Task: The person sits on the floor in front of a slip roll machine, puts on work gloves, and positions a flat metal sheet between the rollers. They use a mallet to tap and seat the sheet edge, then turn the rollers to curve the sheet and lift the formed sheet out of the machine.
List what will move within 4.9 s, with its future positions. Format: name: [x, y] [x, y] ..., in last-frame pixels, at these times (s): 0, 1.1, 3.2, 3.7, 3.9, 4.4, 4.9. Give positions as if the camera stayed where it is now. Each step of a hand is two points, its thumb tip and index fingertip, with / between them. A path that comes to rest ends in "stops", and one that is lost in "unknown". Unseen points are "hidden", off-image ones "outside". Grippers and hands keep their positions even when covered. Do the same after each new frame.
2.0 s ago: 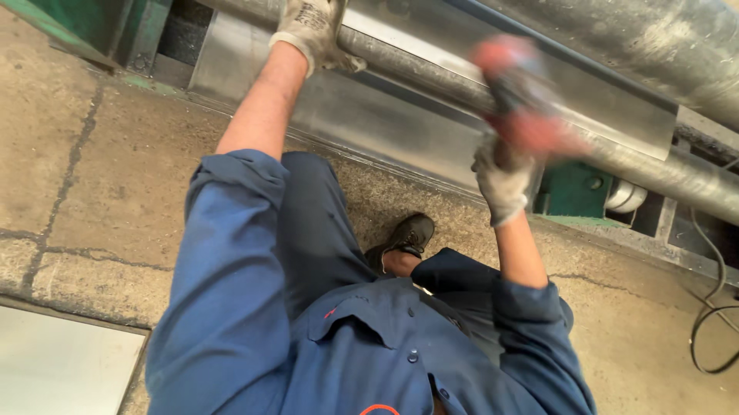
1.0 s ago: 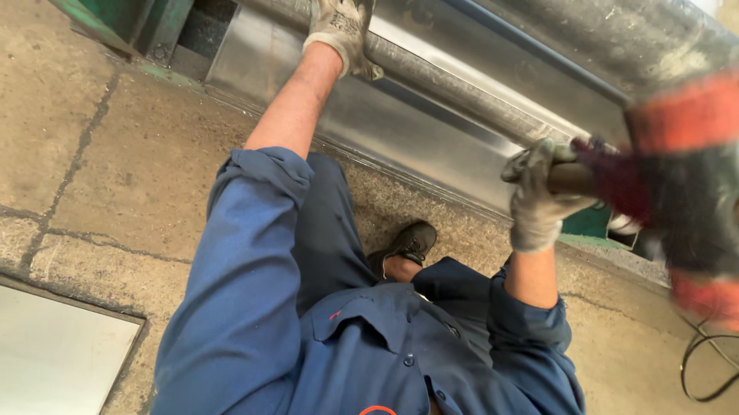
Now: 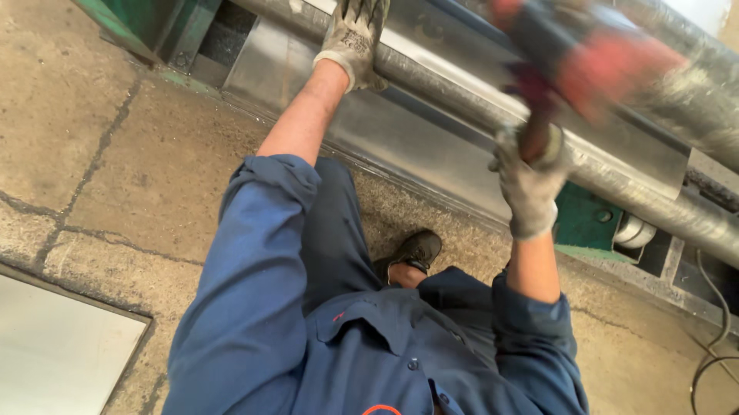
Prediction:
red and black mallet: [548, 75] [461, 53] [559, 62] outside [369, 28] outside outside
flat metal sheet: [479, 69] [507, 85] [436, 43] [439, 51] [477, 61] [494, 68] [525, 89]
left hand: [383, 87]/outside [345, 71]/outside [320, 54]/outside [303, 45]/outside [294, 30]/outside [289, 25]/outside [282, 23]/outside
right hand: [503, 131]/[520, 122] [463, 117]/[477, 110] [455, 68]/[460, 67] [458, 69]/[463, 70] [410, 77]/[419, 67] [401, 41]/[409, 48] [426, 30]/[424, 39]

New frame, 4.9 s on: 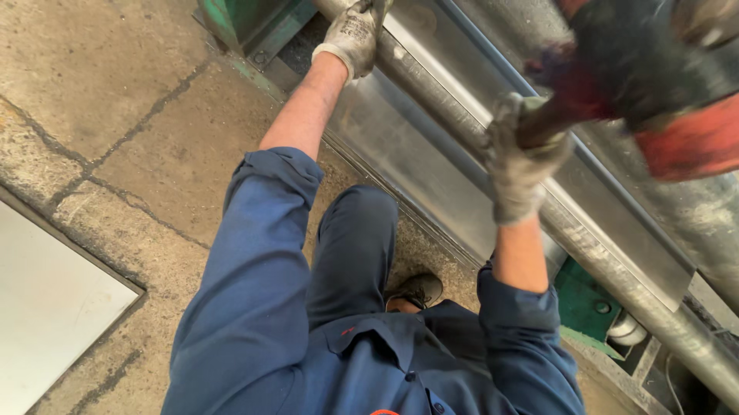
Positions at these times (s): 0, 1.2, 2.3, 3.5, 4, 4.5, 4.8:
red and black mallet: [600, 83] [478, 57] [548, 14] [414, 0] [450, 89] [470, 193] [454, 249]
flat metal sheet: [566, 179] [535, 152] [550, 161] [535, 143] [525, 150] [516, 156] [511, 165]
left hand: [364, 57]/[380, 1] outside outside outside unknown
right hand: [508, 112]/[504, 119] [458, 131]/[468, 133] [466, 106]/[471, 104] [433, 88]/[455, 89] [448, 147]/[475, 141] [436, 245]/[437, 242] [425, 281]/[420, 280]

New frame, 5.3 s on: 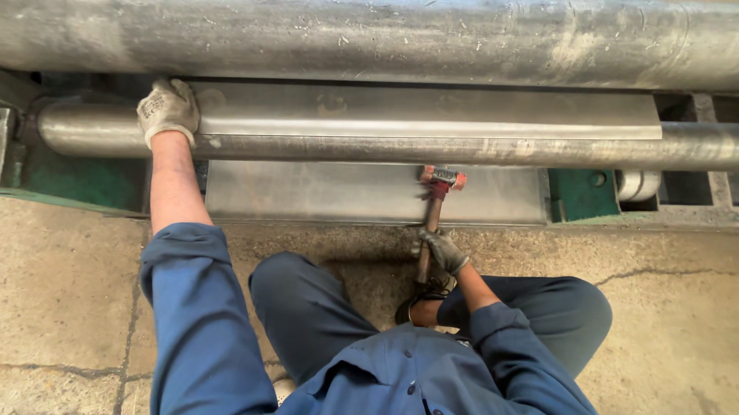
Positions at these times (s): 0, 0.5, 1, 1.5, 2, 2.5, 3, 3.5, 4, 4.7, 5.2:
flat metal sheet: [421, 113] [416, 104] [388, 130] [443, 142] [483, 132] [524, 169] [528, 153] [450, 118] [416, 132] [403, 117] [402, 115]
left hand: [180, 68]/[170, 83] [205, 118]/[192, 131] [337, 239]/[335, 242] [315, 181]/[289, 174] [359, 193]/[356, 177] [445, 214]/[441, 194] [431, 146]/[431, 158] [483, 197]/[483, 203] [373, 191]/[362, 145] [363, 149]/[353, 112] [349, 137]/[347, 101]
right hand: [416, 225]/[410, 223] [414, 223]/[417, 222] [420, 236]/[401, 227] [551, 218]/[539, 220] [518, 226]/[558, 197] [489, 299]/[527, 259] [506, 295]/[516, 263] [631, 221]/[651, 187] [546, 214]/[576, 181] [535, 150]/[557, 115] [529, 142]/[555, 107]

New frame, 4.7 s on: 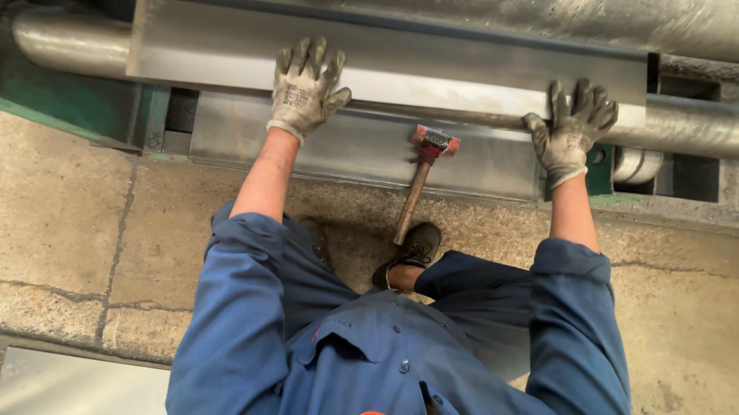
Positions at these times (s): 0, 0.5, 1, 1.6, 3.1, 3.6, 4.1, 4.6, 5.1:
red and black mallet: [424, 167] [424, 167] [424, 167] [424, 167] outside outside [738, 188] [725, 181] [720, 191]
flat metal sheet: [393, 63] [393, 61] [387, 59] [375, 59] [379, 69] [379, 67] stops
left hand: [349, 94]/[341, 52] [336, 80]/[337, 40] [344, 75]/[337, 31] [442, 130]/[456, 54] [479, 133]/[504, 58] stops
right hand: [527, 113]/[555, 78] [522, 105]/[555, 70] [522, 102]/[557, 67] [446, 190]/[453, 164] outside [679, 257]/[667, 226] [640, 226]/[634, 207] [644, 208]/[626, 207] [629, 220]/[616, 210]

